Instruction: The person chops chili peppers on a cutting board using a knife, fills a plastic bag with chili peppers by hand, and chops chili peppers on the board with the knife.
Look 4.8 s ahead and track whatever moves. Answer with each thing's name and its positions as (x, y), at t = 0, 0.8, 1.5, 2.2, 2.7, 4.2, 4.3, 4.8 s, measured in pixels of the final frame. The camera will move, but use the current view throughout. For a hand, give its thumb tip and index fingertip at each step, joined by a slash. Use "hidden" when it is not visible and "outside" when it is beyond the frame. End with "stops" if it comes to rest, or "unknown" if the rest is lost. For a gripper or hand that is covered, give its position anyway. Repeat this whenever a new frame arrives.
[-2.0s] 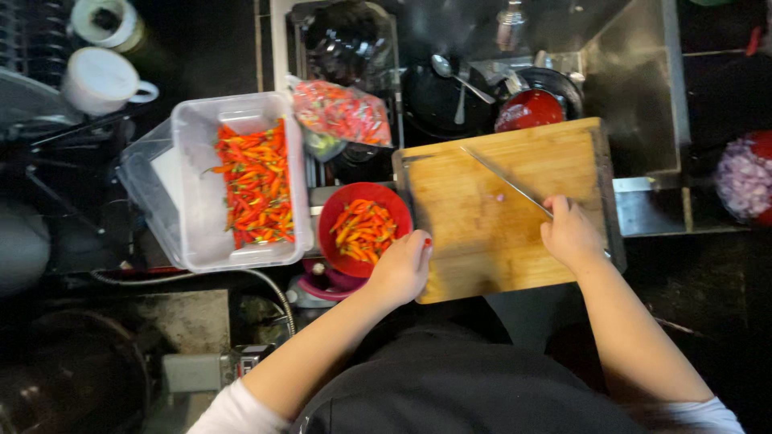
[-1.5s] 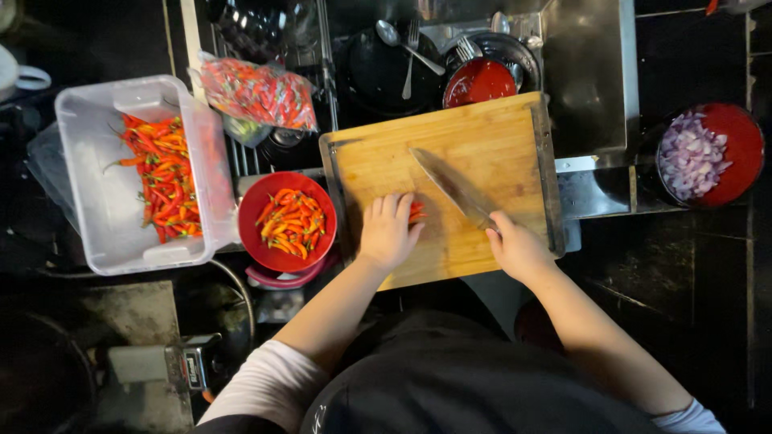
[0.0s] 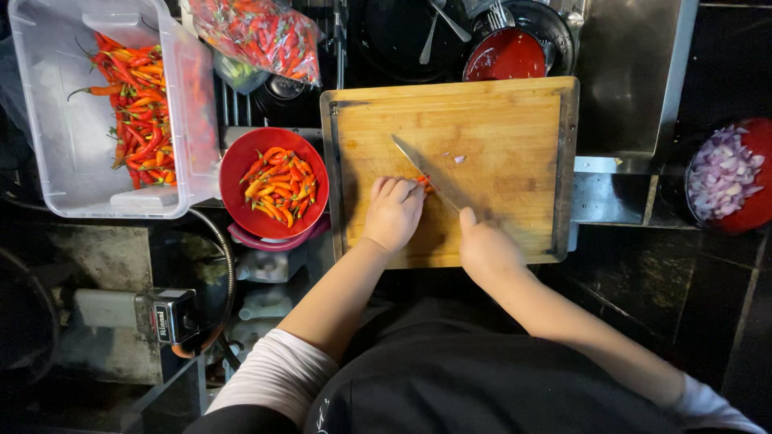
left hand: (423, 196)/(424, 188) (423, 194)/(420, 191) (420, 198)/(420, 193) (417, 201)/(420, 188) (418, 197)/(418, 192) (402, 203)/(400, 191) stops
right hand: (471, 231)/(472, 221) (471, 229)/(473, 220) (466, 217)/(469, 226) (464, 206)/(471, 229) (468, 223)/(472, 230) (478, 234)/(475, 225) (479, 240)/(476, 229) (480, 242)/(481, 232)

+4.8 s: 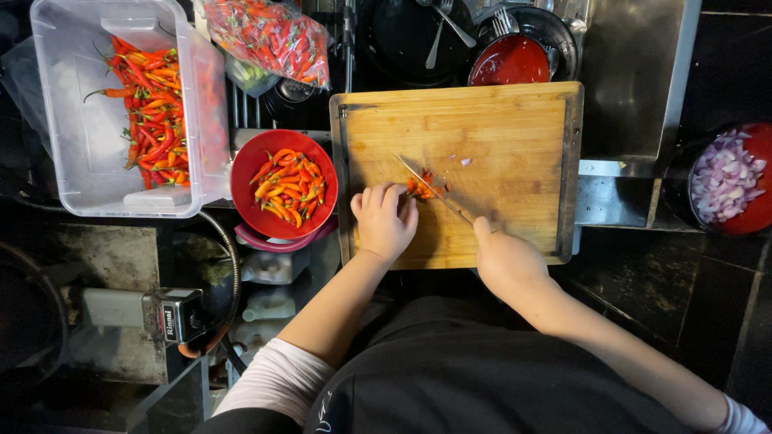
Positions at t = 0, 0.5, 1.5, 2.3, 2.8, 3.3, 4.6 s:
steel chef's knife: (446, 200) (443, 202) (431, 199) (428, 200) (423, 192) (415, 184) (454, 187)
left hand: (411, 201)/(404, 189) (423, 203)/(418, 198) (411, 198)/(412, 196) (404, 198)/(405, 197) (405, 198)/(399, 198) (405, 197)/(400, 197) (394, 209)/(398, 202)
right hand: (486, 245)/(487, 235) (485, 245)/(484, 237) (467, 233)/(468, 230) (467, 235)/(468, 229) (460, 233)/(463, 224) (443, 219)/(447, 214) (480, 225)/(484, 213)

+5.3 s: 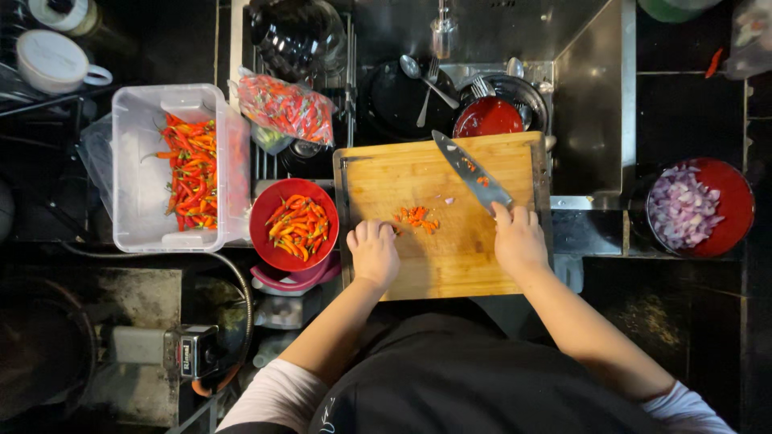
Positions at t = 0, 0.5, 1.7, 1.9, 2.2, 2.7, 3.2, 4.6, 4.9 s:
steel chef's knife: (482, 184) (493, 198) (482, 189) (484, 192) (452, 214) (437, 225) (496, 189) (415, 230) (442, 217)
small bunch of red chili peppers: (416, 218) (416, 218) (416, 218) (416, 218) (416, 218) (416, 218) (416, 218) (418, 215) (441, 200)
small orange-red chili piece: hidden hidden hidden hidden hidden (384, 244) (470, 248) (682, 98) (682, 98)
left hand: (392, 237)/(390, 230) (442, 232)/(442, 227) (303, 223)/(297, 209) (297, 218)/(292, 209) (289, 216)/(288, 212) (390, 248)/(387, 241) (438, 251)/(434, 248) (291, 216)/(293, 198) (394, 242)/(397, 229)
right hand: (497, 227)/(495, 204) (453, 235)/(445, 234) (506, 248)/(508, 220) (507, 249)/(516, 222) (479, 253)/(487, 229) (447, 270)/(454, 264) (471, 239)/(472, 236) (442, 253)/(446, 251) (469, 246)/(475, 244)

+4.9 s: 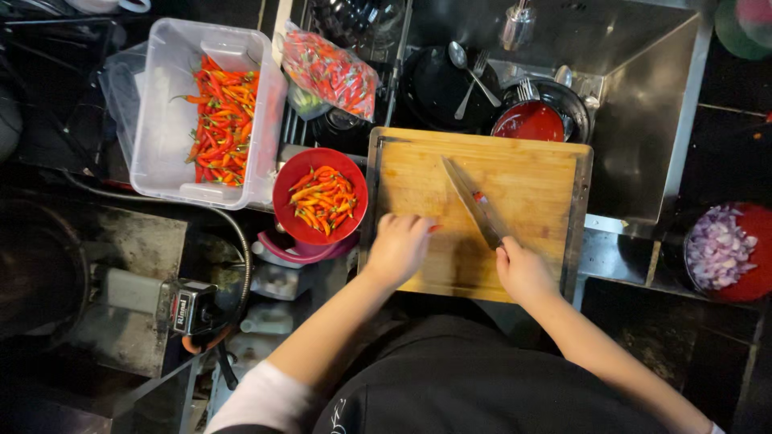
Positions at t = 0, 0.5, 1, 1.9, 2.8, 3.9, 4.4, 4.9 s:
steel chef's knife: (480, 218) (470, 226) (463, 222) (460, 225) (454, 225) (450, 228) (485, 237) (468, 247)
red-orange chili pepper: (432, 228) (451, 222) (450, 224) (446, 224) (449, 219) (450, 216) hidden hidden
left hand: (427, 236)/(432, 223) (436, 235)/(444, 224) (439, 236)/(443, 226) (437, 236)/(440, 230) (435, 230)/(434, 231) (436, 230)/(434, 229) (422, 189)/(425, 182) (316, 191)/(315, 187)
right hand: (499, 251)/(504, 250) (500, 263)/(502, 261) (485, 260)/(488, 254) (487, 260)/(489, 259) (480, 259)/(481, 262) (475, 261)/(479, 259) (502, 277)/(510, 271) (491, 280)/(499, 279)

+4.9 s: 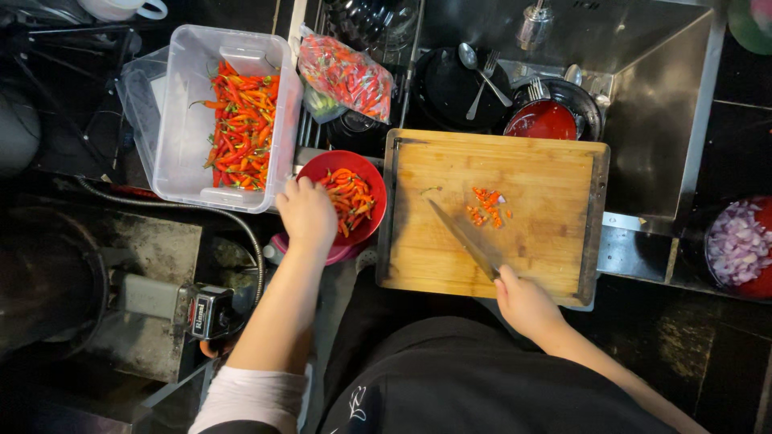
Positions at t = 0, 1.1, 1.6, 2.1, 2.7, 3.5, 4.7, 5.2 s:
steel chef's knife: (474, 251) (498, 232) (495, 224) (488, 225) (481, 223) (475, 222) (477, 238) (473, 232)
left hand: (323, 198)/(322, 193) (462, 238)/(464, 228) (472, 252)/(475, 239) (467, 239)/(468, 235) (465, 238)/(467, 234) (461, 239)/(464, 233) (456, 239)/(461, 239) (456, 237)/(460, 239)
right hand: (498, 283)/(505, 282) (517, 269)/(525, 268) (522, 267)/(526, 262) (519, 269)/(521, 265) (505, 261)/(508, 260) (506, 250)/(508, 261) (504, 275)/(505, 268) (497, 266)/(498, 271)

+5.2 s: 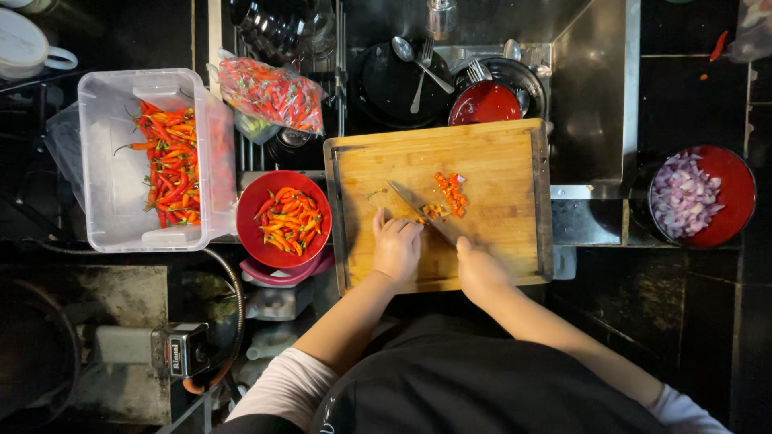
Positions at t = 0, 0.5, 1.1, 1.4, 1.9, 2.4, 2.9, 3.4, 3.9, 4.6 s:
steel chef's knife: (434, 222) (432, 225) (442, 234) (463, 227) (449, 221) (450, 215) (439, 207) (439, 221) (437, 210) (434, 213)
left hand: (415, 230)/(420, 231) (415, 227)/(412, 228) (370, 206)/(367, 191) (293, 235)/(292, 220) (282, 205)/(276, 191) (415, 224)/(414, 220) stops
right hand: (461, 252)/(465, 256) (465, 246)/(469, 253) (473, 268)/(478, 258) (487, 259)/(493, 254) (470, 254)/(477, 252) (481, 251)/(483, 240) (474, 243)/(476, 242) (468, 249)/(471, 248) (461, 243)/(464, 241) (460, 243)/(461, 238)

